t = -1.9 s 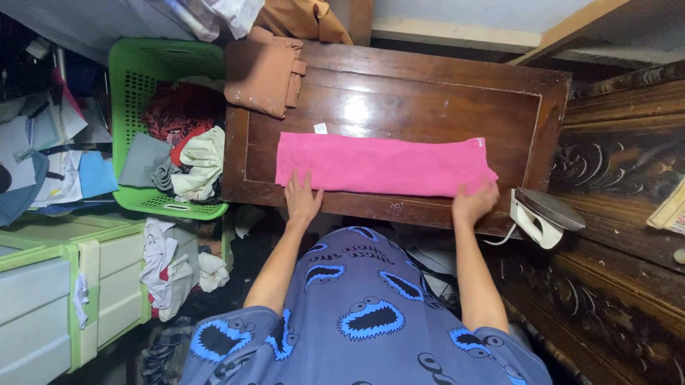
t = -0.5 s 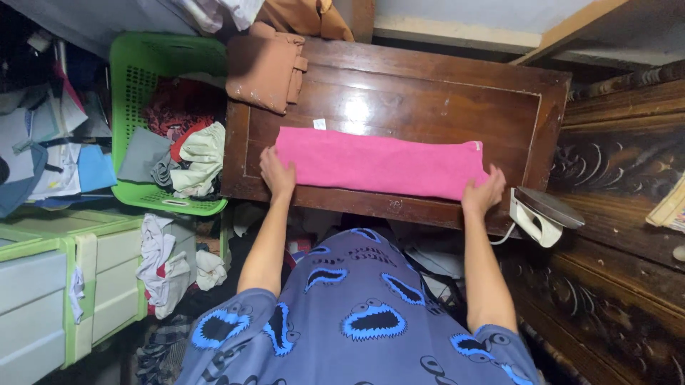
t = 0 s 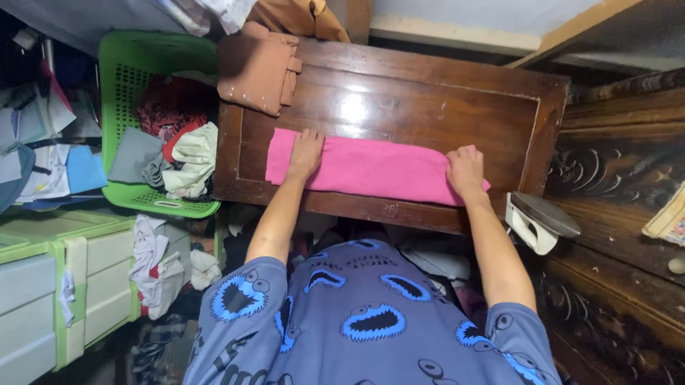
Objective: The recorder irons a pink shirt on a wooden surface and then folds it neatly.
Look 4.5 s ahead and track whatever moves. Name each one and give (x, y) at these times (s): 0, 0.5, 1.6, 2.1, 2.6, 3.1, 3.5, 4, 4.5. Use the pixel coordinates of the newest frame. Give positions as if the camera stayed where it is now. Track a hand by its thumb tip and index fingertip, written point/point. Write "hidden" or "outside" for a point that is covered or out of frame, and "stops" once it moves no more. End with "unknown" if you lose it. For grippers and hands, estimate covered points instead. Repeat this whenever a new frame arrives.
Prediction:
pink shirt: (380, 168) (377, 190) (379, 172) (388, 158) (383, 172) (368, 176) (350, 181) (340, 191) (385, 173)
left hand: (317, 151)/(321, 135) (305, 210)/(302, 205) (340, 164)/(331, 123) (326, 193)/(305, 156) (298, 200)/(273, 197) (283, 197)/(275, 198) (280, 212)/(274, 210) (272, 228)/(264, 226) (346, 250)/(350, 237)
right hand: (448, 162)/(448, 157) (446, 237)/(452, 227) (423, 174)/(448, 149) (439, 206)/(466, 188) (437, 214)/(461, 198) (350, 171)/(353, 146) (290, 131)/(289, 108) (301, 128)/(297, 121) (382, 137)/(380, 124)

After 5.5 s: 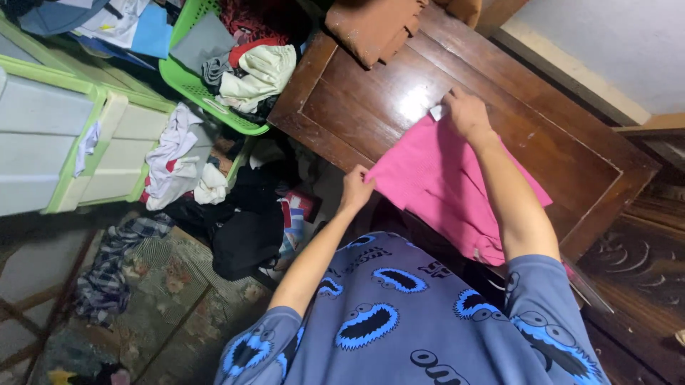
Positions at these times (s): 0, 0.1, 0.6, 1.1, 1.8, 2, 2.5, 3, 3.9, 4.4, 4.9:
pink shirt: (455, 190) (441, 185) (444, 176) (453, 197) (452, 196) (446, 194) (418, 157) (385, 135) (370, 138) (355, 158) (373, 121)
folded brown garment: (372, 24) (372, 24) (372, 24) (372, 24) (372, 24) (372, 24) (372, 24) (372, 24) (390, 19) (375, 96) (367, 121)
left hand: (374, 178)/(367, 174) (361, 172)/(354, 170) (401, 231)/(401, 222) (419, 213)/(428, 196) (435, 196)/(457, 178) (425, 200)/(449, 173) (396, 186)/(393, 153) (353, 132)/(334, 114) (334, 118)/(320, 103) (322, 106)/(317, 94) (341, 126)/(321, 82)
right hand: (449, 112)/(442, 104) (447, 99)/(442, 93) (493, 155)/(498, 143) (475, 229)/(490, 214) (475, 225)/(499, 215) (450, 247)/(482, 235) (448, 185)/(473, 154) (407, 148)/(431, 120) (397, 17)/(412, 16) (391, 93)/(392, 90) (364, 134)/(401, 130)

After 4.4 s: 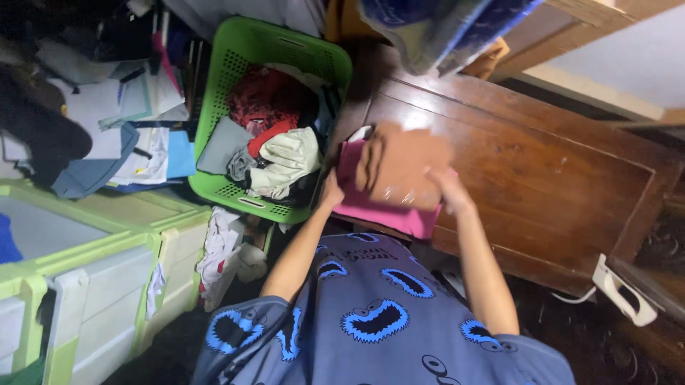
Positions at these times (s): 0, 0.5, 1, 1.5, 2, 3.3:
pink shirt: (385, 209) (398, 175) (397, 119) (396, 102) (391, 107) (391, 107)
folded brown garment: (404, 165) (398, 184) (400, 113) (401, 94) (402, 106) (402, 106)
left hand: (349, 180)/(339, 167) (380, 204)/(350, 166) (381, 124)/(354, 91) (391, 80)/(365, 48) (379, 171)/(376, 144) (378, 293)/(376, 285)
right hand: (427, 169)/(423, 161) (403, 202)/(436, 189) (407, 127)/(442, 116) (419, 102)/(442, 85) (426, 198)/(446, 181) (452, 265)/(445, 258)

